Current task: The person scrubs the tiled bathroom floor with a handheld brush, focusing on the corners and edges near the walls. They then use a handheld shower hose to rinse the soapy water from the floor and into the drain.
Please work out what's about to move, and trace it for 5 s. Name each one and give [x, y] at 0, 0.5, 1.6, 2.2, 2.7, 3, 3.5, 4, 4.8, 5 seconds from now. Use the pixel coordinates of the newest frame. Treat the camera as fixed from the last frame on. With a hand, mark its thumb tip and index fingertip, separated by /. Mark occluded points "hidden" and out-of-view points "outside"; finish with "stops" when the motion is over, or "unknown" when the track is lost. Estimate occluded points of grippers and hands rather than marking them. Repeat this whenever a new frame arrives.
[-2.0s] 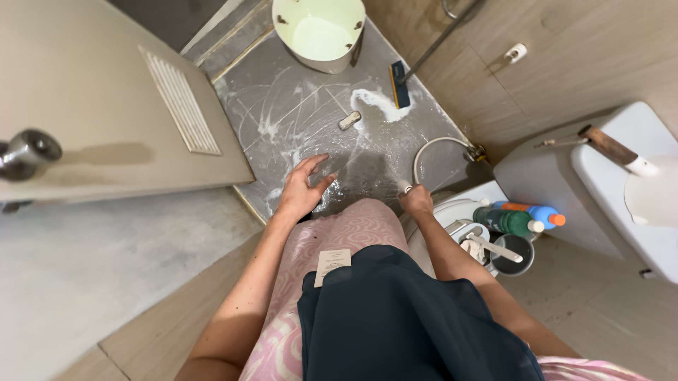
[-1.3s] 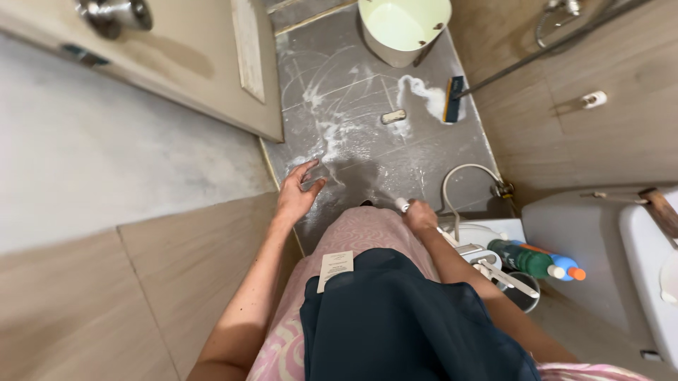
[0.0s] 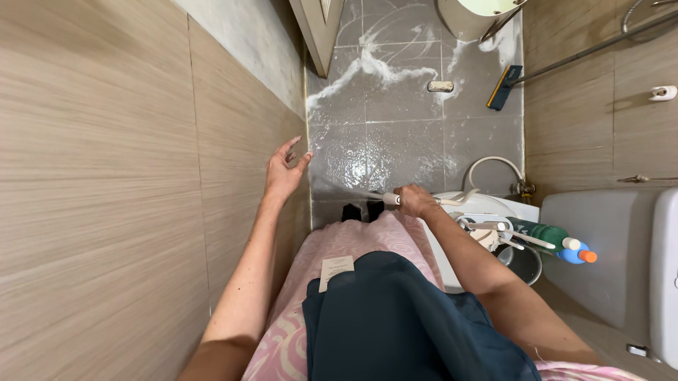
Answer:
white handheld sprayer with hose: [391, 199] [410, 190] [394, 183] [388, 169] [389, 139] [396, 122] [402, 108] [406, 102] [404, 93] [407, 93]
beige door with vent and metal knob: [316, 23] [316, 23] [316, 23] [316, 23] [316, 23] outside outside outside outside outside
left hand: [312, 155]/[299, 136] [314, 165]/[301, 147] [314, 165]/[300, 144] [290, 65]/[250, 35] outside outside outside outside outside outside
right hand: [396, 207]/[394, 201] [413, 196]/[414, 191] [394, 192]/[396, 185] [387, 174]/[392, 167] [388, 144]/[391, 140] [396, 128]/[397, 123] [401, 113]/[404, 110] [402, 107]/[408, 105] [401, 100]/[406, 97] [403, 98]/[409, 97]

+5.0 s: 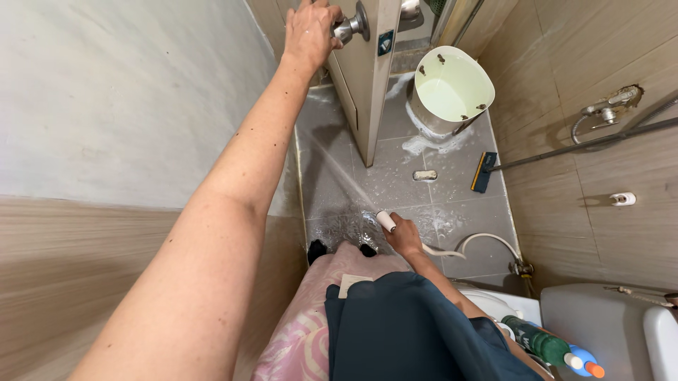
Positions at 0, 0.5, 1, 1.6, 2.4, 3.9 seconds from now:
white handheld sprayer with hose: [387, 221] [388, 222] [391, 219] [393, 221] [394, 222] [414, 215]
beige door with vent and metal knob: [362, 69] [354, 72] [349, 73] [352, 72] [351, 72] [305, 72]
left hand: [338, 46]/[338, 20] [324, 46]/[324, 23] [314, 49]/[315, 27] [320, 46]/[320, 24] [320, 47]/[320, 27] [253, 61]/[254, 37]
right hand: [384, 226]/[389, 224] [385, 226]/[390, 223] [388, 224]/[393, 220] [392, 227]/[397, 223] [393, 227]/[398, 224] [413, 222]/[418, 220]

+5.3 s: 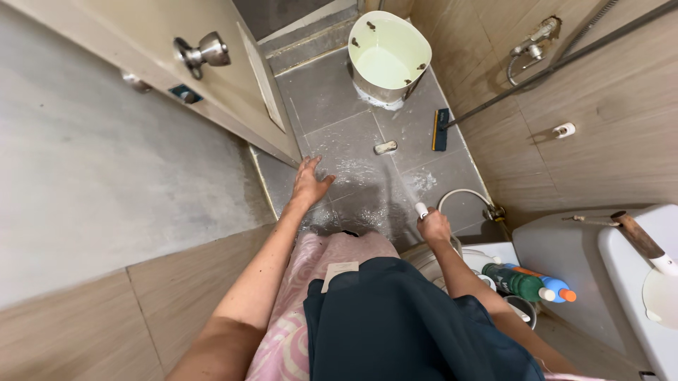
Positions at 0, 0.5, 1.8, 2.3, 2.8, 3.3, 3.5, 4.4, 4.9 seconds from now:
white handheld sprayer with hose: [422, 211] [421, 198] [431, 178] [463, 194] [463, 160] [461, 139] [457, 135] [452, 109] [411, 77]
left hand: [334, 178]/[318, 156] [344, 162]/[332, 140] [363, 105]/[360, 84] [373, 103]/[367, 85] [406, 99]/[396, 83] [410, 94]/[396, 80] [411, 94]/[396, 81] [434, 99]/[424, 103] [397, 79]/[408, 98]
right hand: [420, 218]/[425, 213] [418, 205]/[424, 200] [424, 182]/[432, 181] [453, 194]/[461, 197] [456, 165]/[462, 166] [456, 143]/[462, 144] [454, 139]/[458, 140] [443, 104]/[446, 116] [402, 66]/[406, 86]

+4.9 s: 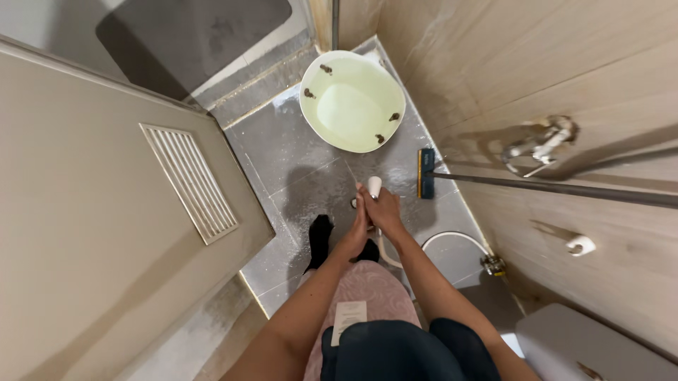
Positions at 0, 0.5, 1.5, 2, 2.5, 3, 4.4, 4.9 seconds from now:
white handheld sprayer with hose: [374, 189] [335, 163] [339, 150] [335, 159] [347, 169] [365, 194] [357, 240] [358, 248]
pale green plastic bucket: [352, 102] [352, 102] [351, 108] [354, 110] [382, 143] [410, 193] [411, 202] [411, 202]
left hand: [356, 199]/[375, 203] [323, 163]/[346, 171] [325, 151]/[348, 157] [321, 161]/[345, 166] [333, 170]/[355, 177] [352, 193]/[371, 201] [344, 257]/[340, 245] [321, 254]/[316, 243]
right hand: [359, 187]/[369, 201] [384, 149]/[390, 158] [386, 138]/[383, 145] [388, 147]/[385, 157] [405, 189]/[402, 199] [421, 238]/[415, 249] [351, 245]/[362, 247] [350, 253]/[361, 258]

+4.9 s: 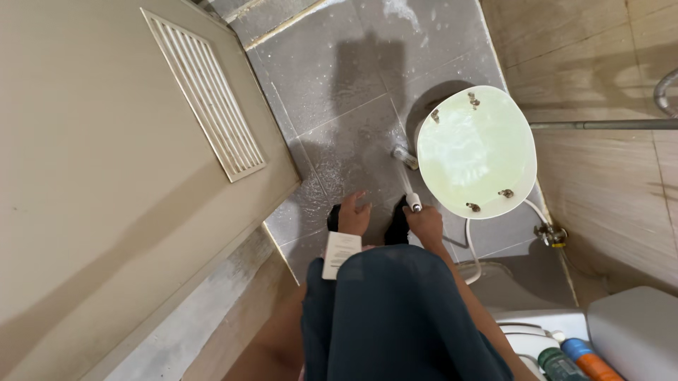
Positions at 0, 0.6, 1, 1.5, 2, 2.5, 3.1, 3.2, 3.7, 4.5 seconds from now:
white handheld sprayer with hose: [413, 202] [416, 214] [415, 223] [407, 232] [415, 246] [416, 263] [418, 273] [422, 272] [426, 273] [416, 309]
left hand: [369, 205]/[363, 192] [364, 203]/[359, 188] [352, 211]/[347, 196] [340, 221]/[335, 203] [355, 225]/[350, 208] [361, 244]/[353, 224] [347, 272]/[337, 248] [346, 276]/[335, 251] [345, 276]/[333, 250] [335, 287]/[320, 261]
right hand: [404, 208]/[415, 214] [407, 221]/[419, 222] [406, 230]/[419, 230] [400, 244]/[412, 239] [409, 254]/[417, 252] [411, 275]/[422, 271] [417, 288]/[427, 278] [420, 288]/[433, 279] [420, 292]/[430, 281] [410, 330]/[416, 309]

